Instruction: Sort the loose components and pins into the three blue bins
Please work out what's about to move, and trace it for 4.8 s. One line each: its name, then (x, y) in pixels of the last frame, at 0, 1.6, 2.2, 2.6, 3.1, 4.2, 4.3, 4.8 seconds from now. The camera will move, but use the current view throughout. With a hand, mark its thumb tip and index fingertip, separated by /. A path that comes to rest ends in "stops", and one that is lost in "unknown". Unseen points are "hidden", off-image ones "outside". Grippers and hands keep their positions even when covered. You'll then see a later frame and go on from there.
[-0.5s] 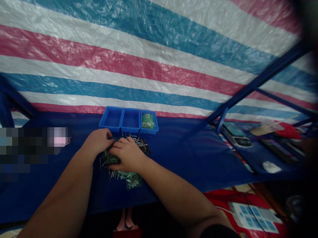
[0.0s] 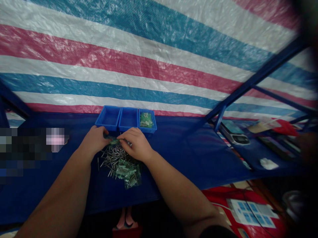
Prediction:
small green plastic parts bag: (114, 141) hidden (116, 121) (126, 132) (144, 119) stops
right hand: (121, 141)/(117, 139) (140, 125)/(144, 118) (140, 125)/(145, 114) (131, 134)/(124, 129) (151, 122)/(149, 119) (140, 124)/(143, 116) (140, 124)/(143, 115) (138, 124)/(141, 119)

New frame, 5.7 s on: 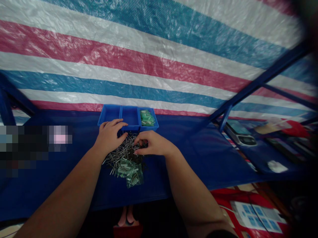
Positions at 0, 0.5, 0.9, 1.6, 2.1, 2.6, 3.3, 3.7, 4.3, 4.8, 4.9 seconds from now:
small green plastic parts bag: (125, 167) (127, 166) (130, 157) (143, 121) (146, 118) stops
small green plastic parts bag: (135, 176) (135, 176) (135, 176) (135, 176) (135, 176) (135, 176) (135, 176) (135, 176) (133, 175) (132, 175) (131, 167)
right hand: (135, 153)/(135, 146) (127, 166)/(128, 161) (129, 156)/(130, 151) (147, 121)/(147, 120) (150, 121)/(149, 119) (146, 122)/(148, 117) (148, 123)/(148, 121) (134, 169)/(134, 158) (132, 181)/(127, 166) (133, 170)/(135, 169) (134, 169)/(138, 166)

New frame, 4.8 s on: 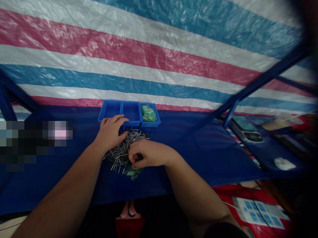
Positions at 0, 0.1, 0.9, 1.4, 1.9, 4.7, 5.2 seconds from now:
small green plastic parts bag: (133, 171) (132, 163) (149, 113) stops
left hand: (127, 131)/(129, 120) (127, 131)/(129, 120) (127, 131)/(129, 121) (127, 131)/(129, 121) (124, 125)/(126, 120) (131, 127)/(131, 127) (122, 125)/(122, 132)
right hand: (134, 166)/(136, 165) (135, 165)/(139, 162) (155, 115)/(153, 112) (146, 118)/(146, 115) (149, 121)/(147, 121) unknown

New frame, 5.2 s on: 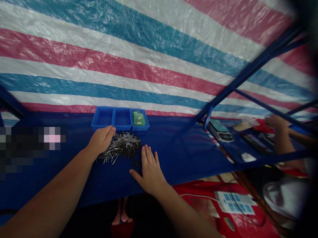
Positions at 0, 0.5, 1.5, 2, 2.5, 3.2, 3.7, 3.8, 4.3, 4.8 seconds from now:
black screw: hidden hidden (132, 141) (125, 118) (117, 119) stops
black screw: hidden hidden hidden hidden hidden (138, 155) (125, 119) (124, 118) (120, 116) (120, 116)
left hand: (115, 129)/(114, 135) (117, 130)/(120, 131) (116, 129)/(114, 134) (113, 136)/(114, 137) (117, 139)/(118, 138) (118, 139)/(121, 139) (113, 140)/(119, 139) (114, 140)/(119, 139) (112, 142)/(120, 141) (114, 139)/(119, 139)
right hand: (132, 170)/(142, 147) (128, 155)/(133, 137) (136, 143)/(134, 144) (128, 118)/(126, 118) (134, 131)/(134, 130) (140, 158)/(137, 156) (125, 121)/(125, 120) (126, 127)/(125, 127) (127, 138)/(123, 136) (128, 137)/(125, 138)

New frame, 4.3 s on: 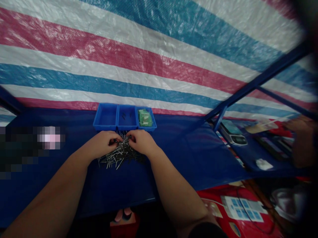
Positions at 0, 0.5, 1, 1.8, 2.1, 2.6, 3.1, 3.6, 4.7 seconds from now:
silver pin: hidden (123, 138) (121, 135) (112, 122) (100, 119) (103, 122) stops
silver pin: hidden hidden hidden hidden hidden (125, 135) (107, 121) (107, 116) hidden
silver pin: hidden hidden hidden hidden hidden hidden hidden (123, 134) (111, 114)
left hand: (115, 144)/(123, 142) (117, 141)/(123, 141) (117, 136)/(120, 136) (110, 123)/(110, 119) (107, 119)/(101, 108) (122, 136)/(124, 135) (109, 121)/(107, 120) (121, 133)/(122, 132) (110, 121)/(106, 121)

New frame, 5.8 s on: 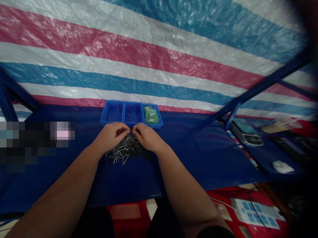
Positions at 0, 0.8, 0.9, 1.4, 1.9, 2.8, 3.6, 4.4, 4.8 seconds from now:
silver pin: (131, 131) (116, 117) (116, 117) (114, 115) (111, 113) (117, 115) stops
silver pin: hidden hidden hidden (131, 134) (132, 133) (131, 125) (116, 116) (112, 115) (112, 115)
silver pin: hidden hidden hidden hidden hidden hidden (138, 133) (132, 134) (132, 132)
left hand: (129, 132)/(130, 132) (115, 117)/(111, 124) (115, 116)/(110, 124) (111, 113)/(111, 119) (108, 110)/(110, 114) (128, 129)/(128, 127) (115, 115)/(114, 115) (131, 136)/(132, 133) (129, 133)/(131, 133)
right hand: (135, 132)/(133, 133) (133, 134)/(132, 133) (134, 134)/(132, 135) (133, 134)/(133, 136) (134, 133)/(134, 134) (135, 128)/(135, 124) (141, 135)/(137, 133) (136, 134)/(135, 135) (135, 133)/(135, 134)

